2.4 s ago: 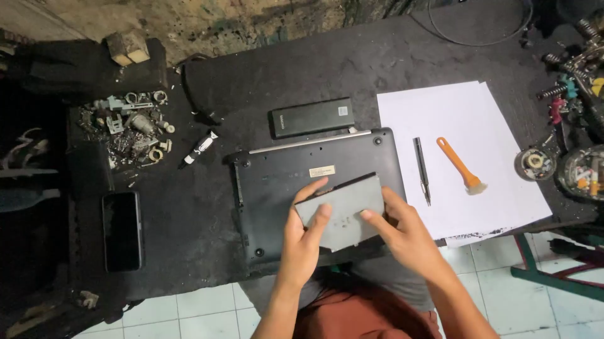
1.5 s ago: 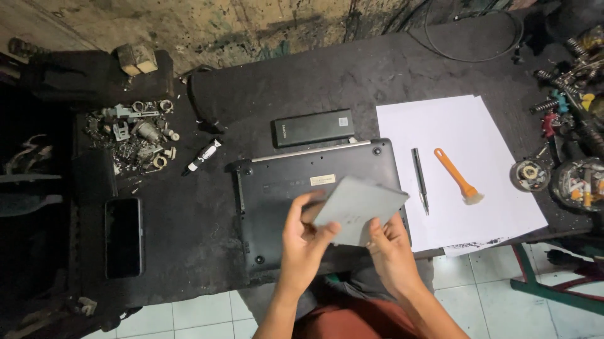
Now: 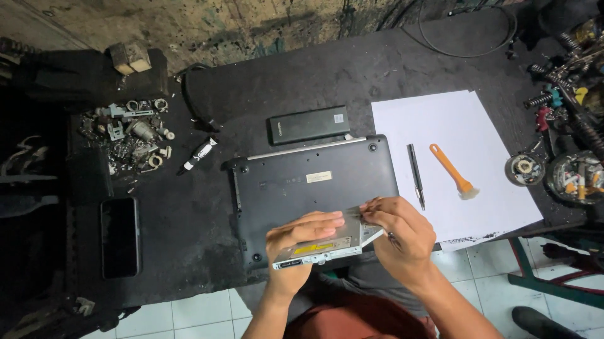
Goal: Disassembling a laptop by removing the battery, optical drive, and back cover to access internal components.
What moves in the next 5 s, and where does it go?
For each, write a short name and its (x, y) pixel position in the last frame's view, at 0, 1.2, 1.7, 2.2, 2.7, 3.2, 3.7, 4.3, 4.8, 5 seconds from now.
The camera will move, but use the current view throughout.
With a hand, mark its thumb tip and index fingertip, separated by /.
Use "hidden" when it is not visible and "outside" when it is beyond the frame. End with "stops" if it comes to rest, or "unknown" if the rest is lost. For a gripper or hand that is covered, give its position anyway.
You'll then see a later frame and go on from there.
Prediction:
silver optical drive: (326, 241) (349, 229) (346, 247) (339, 239) (330, 227) (333, 225) (330, 218) (314, 213) (325, 217) (325, 217)
left hand: (330, 233)/(333, 234) (316, 235)/(326, 228) (312, 239)/(325, 250) (304, 227)/(319, 241) (293, 242)/(310, 233) (297, 246)/(308, 240) (298, 235)/(308, 234) (260, 216)/(283, 219) (270, 218)/(296, 231) (270, 218)/(294, 231)
right hand: (387, 214)/(371, 218) (433, 197)/(372, 217) (426, 204)/(382, 245) (414, 193)/(385, 231) (388, 196)/(353, 204) (383, 189)/(354, 201) (384, 185)/(356, 196) (364, 191)/(342, 201) (376, 191)/(363, 215) (374, 187)/(365, 212)

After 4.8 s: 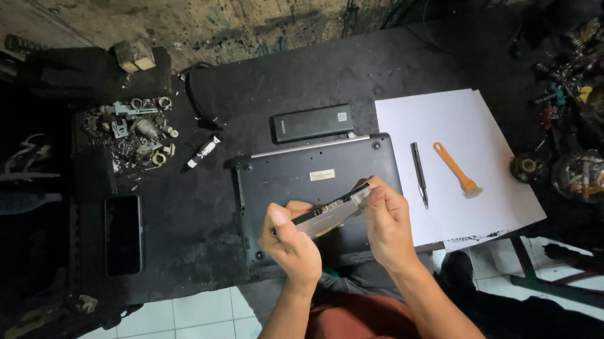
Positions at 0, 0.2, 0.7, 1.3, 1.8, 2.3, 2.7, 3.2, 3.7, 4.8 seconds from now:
silver optical drive: (328, 214) (328, 213) (349, 214) (353, 214) (354, 214) (360, 219) (362, 217) (359, 220) (360, 220) (367, 224)
left hand: (274, 214)/(300, 228) (274, 214)/(297, 227) (362, 234)/(351, 194) (379, 241)/(346, 198) (377, 240)/(346, 197) (373, 234)/(361, 209) (366, 227)/(353, 191) (366, 234)/(355, 188) (366, 243)/(357, 191) (374, 241)/(363, 191)
right hand: (380, 187)/(366, 211) (378, 184)/(368, 209) (362, 150)/(350, 179) (330, 144)/(340, 178) (332, 144)/(341, 180) (369, 132)/(360, 182) (360, 134)/(362, 190) (327, 145)/(360, 184) (334, 143)/(361, 187) (334, 145)/(368, 187)

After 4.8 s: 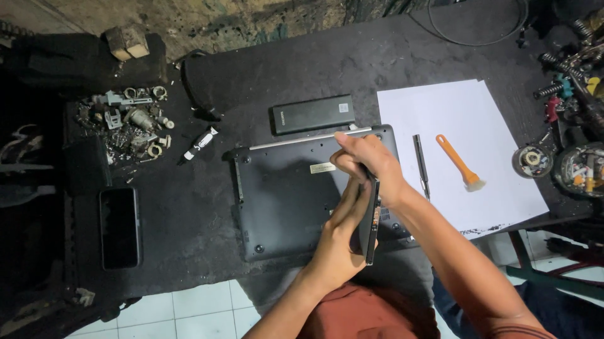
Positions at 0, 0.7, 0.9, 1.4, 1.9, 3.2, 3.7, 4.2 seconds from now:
silver optical drive: (370, 217) (365, 210) (368, 211) (373, 223) (343, 208) (441, 107) stops
left hand: (376, 234)/(367, 184) (371, 228)/(355, 183) (372, 232)/(355, 187) (374, 243)/(372, 188) (353, 231)/(323, 179) (288, 201)/(294, 187) (448, 321)/(454, 312) (472, 289)/(479, 286)
right hand: (337, 136)/(372, 179) (384, 122)/(352, 183) (388, 122)/(367, 186) (341, 141)/(379, 181) (373, 144)/(341, 162) (470, 119)/(480, 109) (462, 128)/(459, 115) (463, 135)/(459, 121)

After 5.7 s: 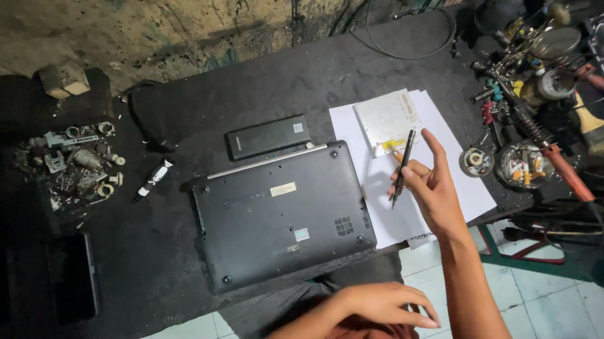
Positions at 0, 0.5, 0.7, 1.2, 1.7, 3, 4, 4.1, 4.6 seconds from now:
black precision screwdriver: (403, 169) (365, 180) (396, 166) (378, 134) (375, 135) (372, 134) (374, 139) (357, 141) (297, 149)
left hand: (431, 326)/(437, 328) (350, 215)/(353, 218) (324, 198)/(325, 201) (267, 134)/(263, 133) (269, 138)/(264, 134) (254, 213)/(234, 185) (252, 213)/(237, 188) stops
right hand: (405, 171)/(423, 130) (364, 191)/(384, 144) (395, 173)/(439, 127) (369, 139)/(418, 118) (361, 140)/(403, 121) (364, 142)/(402, 119) (358, 144)/(402, 127) (338, 153)/(380, 128) (287, 160)/(304, 132)

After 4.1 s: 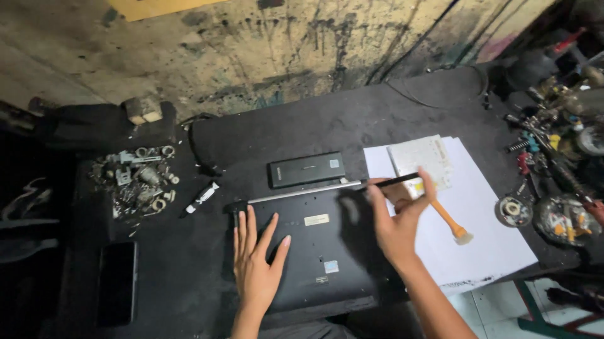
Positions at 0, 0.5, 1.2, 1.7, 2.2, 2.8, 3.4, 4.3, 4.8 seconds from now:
black precision screwdriver: (392, 182) (333, 185) (329, 185) (328, 185) (329, 185) (303, 193) (266, 191) stops
left hand: (287, 240)/(276, 215) (283, 239)/(277, 215) (266, 270)/(252, 214) stops
right hand: (373, 191)/(416, 172) (324, 194)/(345, 170) (317, 197)/(341, 171) (315, 197)/(341, 167) (320, 195)/(340, 169) (291, 209)/(315, 177) (263, 202)/(271, 172) (264, 205)/(266, 179) (264, 205)/(265, 177)

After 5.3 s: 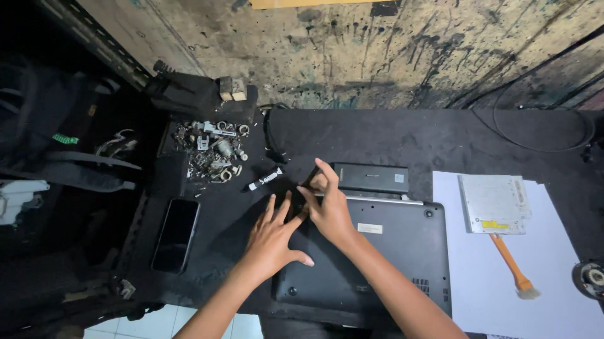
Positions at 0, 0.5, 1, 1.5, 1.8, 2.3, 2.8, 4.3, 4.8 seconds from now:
black precision screwdriver: (311, 182) (302, 187) (295, 194) (294, 192) (297, 189) (428, 222) (495, 289) stops
left hand: (313, 262)/(310, 208) (311, 265)/(305, 216) (311, 265)/(302, 218) (310, 265)/(302, 219) (311, 266)/(303, 218) (322, 257)/(307, 209) (341, 242)/(310, 211) (343, 240)/(321, 211) (344, 239)/(322, 211)
right hand: (303, 190)/(319, 160) (299, 195)/(305, 168) (296, 199)/(290, 177) (297, 197)/(291, 178) (298, 197)/(296, 173) (401, 225)/(465, 213) (469, 279)/(546, 288) (479, 282)/(545, 290) (476, 281)/(542, 291)

